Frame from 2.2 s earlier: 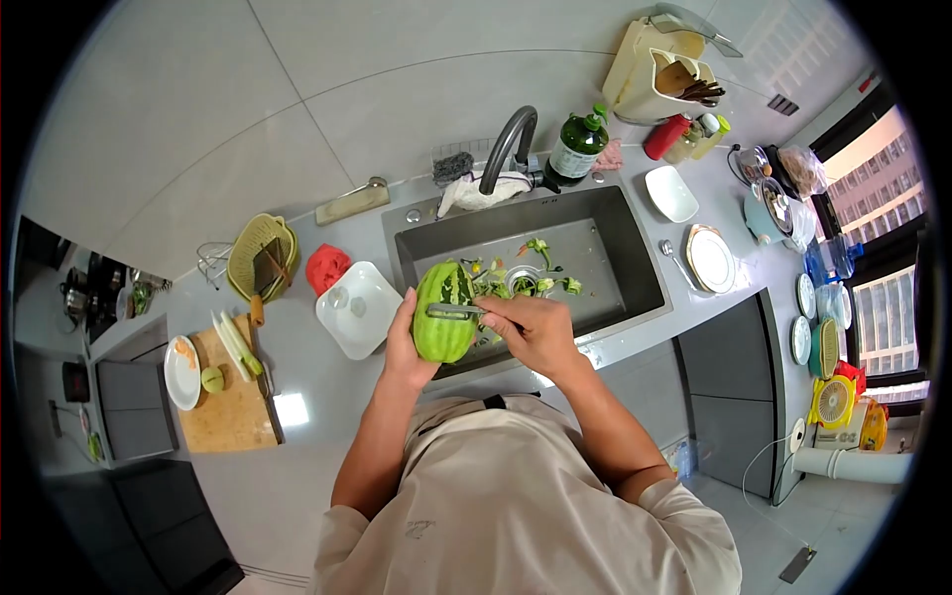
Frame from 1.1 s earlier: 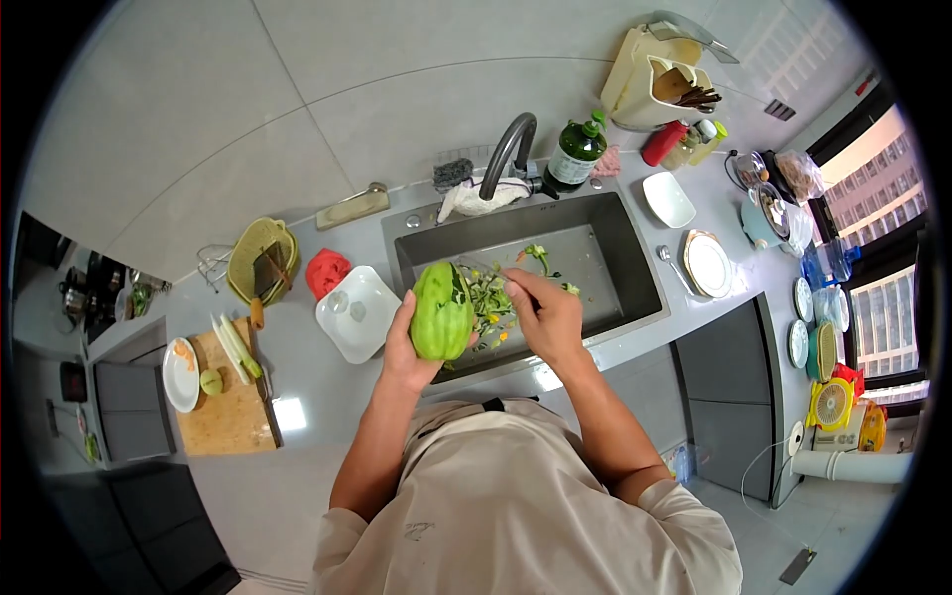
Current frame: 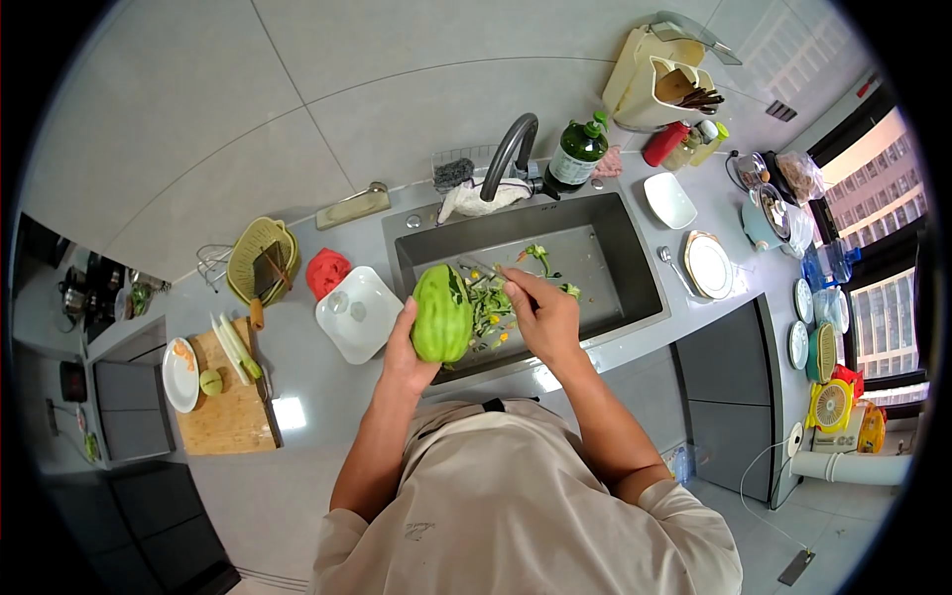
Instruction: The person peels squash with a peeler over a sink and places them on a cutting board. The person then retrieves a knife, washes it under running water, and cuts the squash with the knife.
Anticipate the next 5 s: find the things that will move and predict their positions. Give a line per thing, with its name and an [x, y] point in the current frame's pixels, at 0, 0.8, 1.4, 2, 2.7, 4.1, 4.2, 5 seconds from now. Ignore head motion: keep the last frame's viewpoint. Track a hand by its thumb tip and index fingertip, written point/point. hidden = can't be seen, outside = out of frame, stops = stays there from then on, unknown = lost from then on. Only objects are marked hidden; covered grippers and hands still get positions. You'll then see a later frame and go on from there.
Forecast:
metal peeler: [488, 269] [476, 290] [503, 269] [498, 273] [469, 304] [473, 302] [469, 313] [499, 276]
right hand: [506, 286]/[509, 270] [496, 301]/[495, 286] [517, 281]/[513, 274] [513, 280]/[522, 313] [485, 315]/[496, 304] [494, 312]/[500, 315] [486, 324]/[494, 315] [509, 287]/[512, 291]

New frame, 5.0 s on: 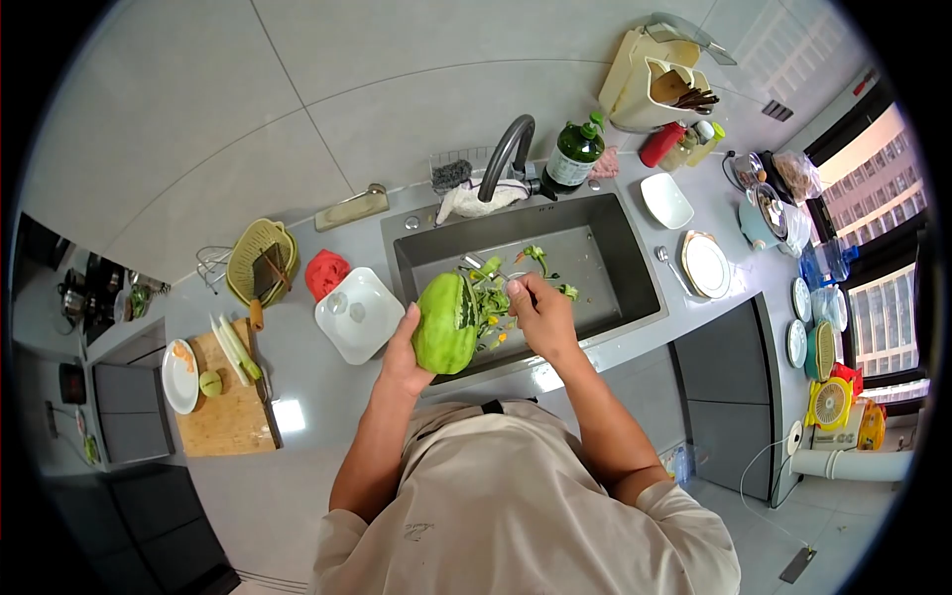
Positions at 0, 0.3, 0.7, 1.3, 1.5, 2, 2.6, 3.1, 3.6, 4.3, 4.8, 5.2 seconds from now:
metal peeler: [497, 275] [493, 278] [493, 279] [488, 280] [481, 299] [461, 320] [496, 279] [490, 291] [482, 297] [484, 288] [478, 304] [471, 304]
right hand: [507, 286]/[510, 290] [509, 288]/[519, 283] [511, 291]/[512, 288] [504, 295]/[508, 291] [497, 308]/[496, 301] [480, 331]/[478, 315] [512, 290]/[513, 279] [504, 301]/[512, 312] [502, 302]/[508, 332] [496, 300]/[509, 298] [493, 314]/[502, 318] [486, 316]/[499, 314]

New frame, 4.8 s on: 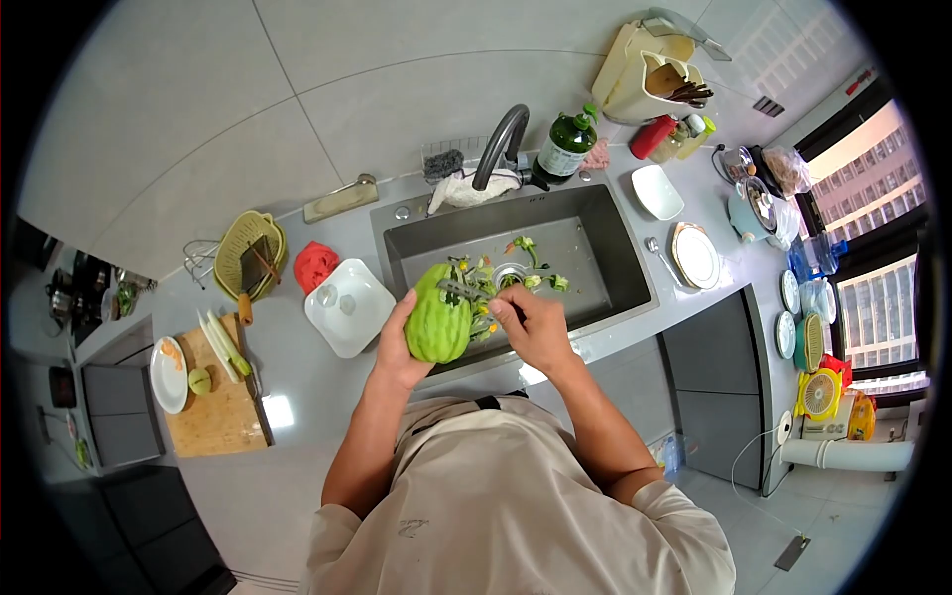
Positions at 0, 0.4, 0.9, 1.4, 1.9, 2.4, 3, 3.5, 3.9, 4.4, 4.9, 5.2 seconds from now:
metal peeler: [474, 293] [468, 293] [479, 280] [461, 301] [487, 270] [475, 291] [479, 281] [487, 283] [465, 311] [483, 281] [491, 273] [475, 292]
right hand: [490, 304]/[498, 307] [483, 305]/[496, 304] [498, 293]/[508, 294] [477, 311]/[491, 308] [498, 281]/[509, 284] [497, 299]/[505, 298] [492, 291]/[501, 288] [503, 289]/[512, 289] [483, 317]/[492, 313] [498, 285]/[507, 285] [506, 284]/[513, 288] [495, 300]/[503, 303]

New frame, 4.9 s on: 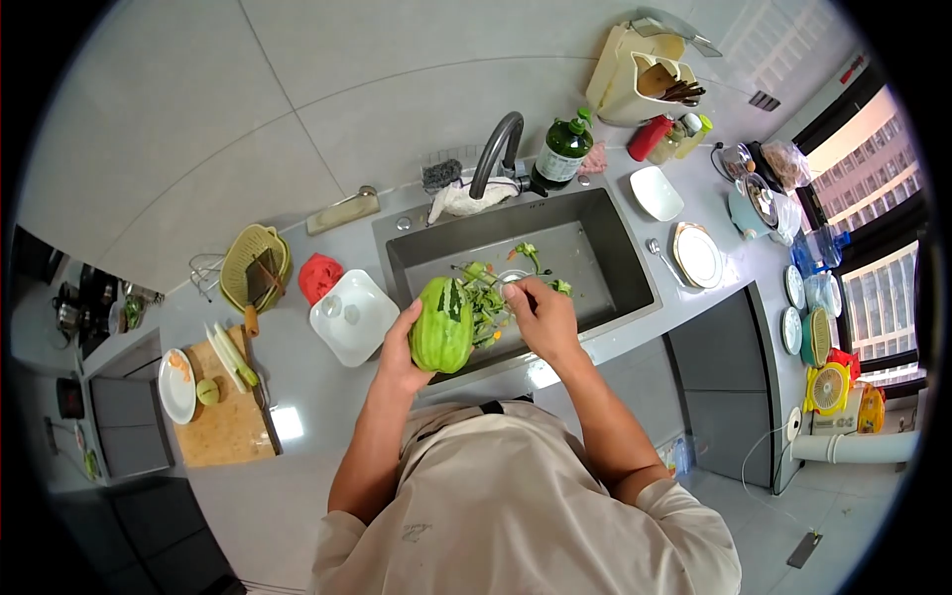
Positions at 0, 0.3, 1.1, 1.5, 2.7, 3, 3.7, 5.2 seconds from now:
green squash: [442, 326] [442, 323] [443, 322] [445, 317] [447, 323] [446, 320] [446, 327] [221, 423]
metal peeler: [489, 280] [473, 298] [494, 268] [517, 249] [490, 274] [499, 264] [499, 259] [221, 401]
left hand: [413, 298]/[447, 292] [418, 296]/[447, 290] [421, 297]/[449, 290] [423, 296]/[449, 289] [415, 300]/[446, 292] [420, 300]/[449, 291] [417, 309]/[450, 296] [238, 436]/[210, 412]
right hand: [504, 290]/[512, 294] [493, 305]/[502, 309] [508, 280]/[518, 281] [525, 271]/[532, 269] [504, 282]/[509, 284] [509, 281]/[517, 283] [509, 278]/[516, 277] [235, 417]/[241, 412]

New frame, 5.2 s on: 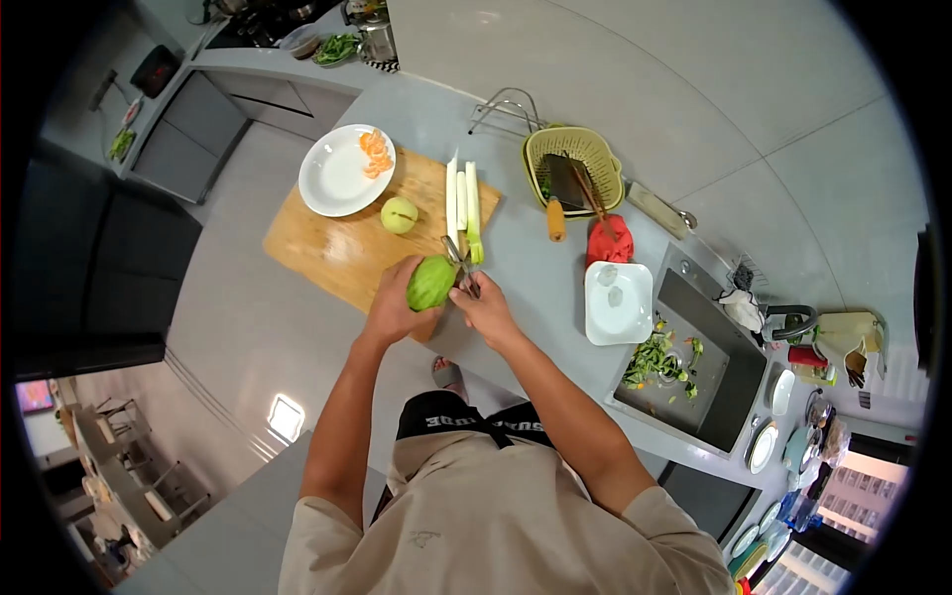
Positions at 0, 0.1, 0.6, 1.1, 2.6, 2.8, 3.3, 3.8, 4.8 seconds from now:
green squash: [431, 283] [421, 270] [417, 253] [410, 247] stops
metal peeler: [460, 263] [448, 253] [444, 234] [443, 224] [451, 225] stops
left hand: [434, 310]/[422, 256] [424, 296]/[415, 244] [423, 276]/[405, 231] [412, 269]/[398, 232] [633, 355]/[663, 331] [651, 445]/[683, 436] outside outside outside
right hand: [451, 289]/[462, 290] [439, 279]/[452, 279] [463, 247]/[460, 243] [461, 238]/[461, 221] [663, 400]/[680, 393] [647, 503]/[663, 503] outside outside outside

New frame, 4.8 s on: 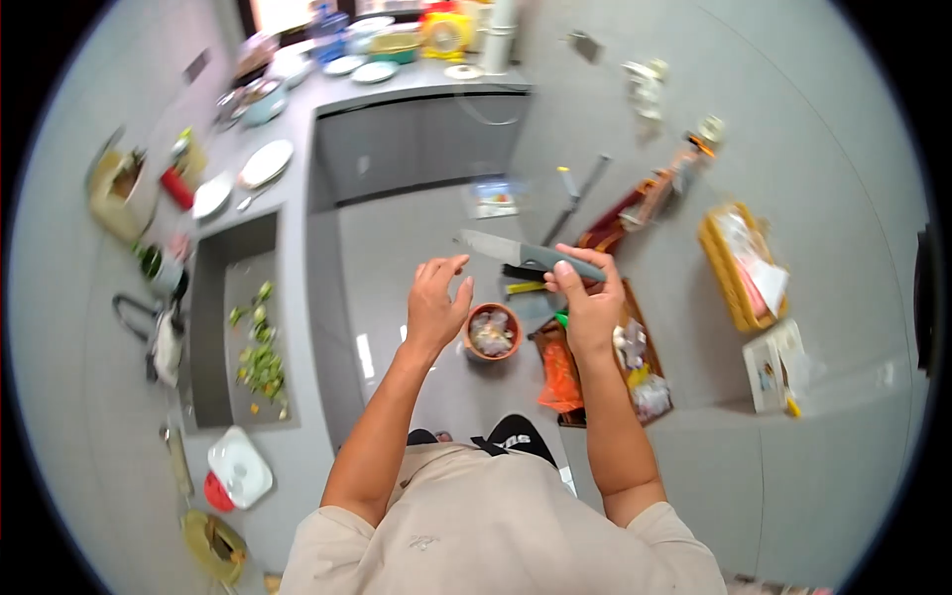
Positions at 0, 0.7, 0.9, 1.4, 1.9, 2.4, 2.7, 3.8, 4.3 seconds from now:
knife with gray-blue handle: [528, 254] [233, 354] [227, 372] [196, 349] [197, 350] [196, 361] [206, 372] [200, 365] [201, 376]
white dishcloth: [167, 348] [167, 348] [167, 348] [167, 348] [167, 348] [168, 352] [192, 352] [199, 353] [204, 297]
left hand: [469, 281]/[466, 257] [230, 351]/[232, 346] [218, 368]/[221, 364] [193, 347]/[195, 343] [192, 347]/[196, 346] [196, 356]/[196, 357] [207, 364]/[206, 366] [202, 367]/[199, 368] [210, 387]/[211, 392]
right hand: [562, 263]/[569, 249] [254, 342]/[237, 346] [219, 336]/[210, 338] [187, 313]/[179, 311] [180, 292]/[172, 290] [165, 328]/[163, 322] [196, 355]/[188, 351] [195, 349]/[186, 356] [197, 319]/[188, 324]

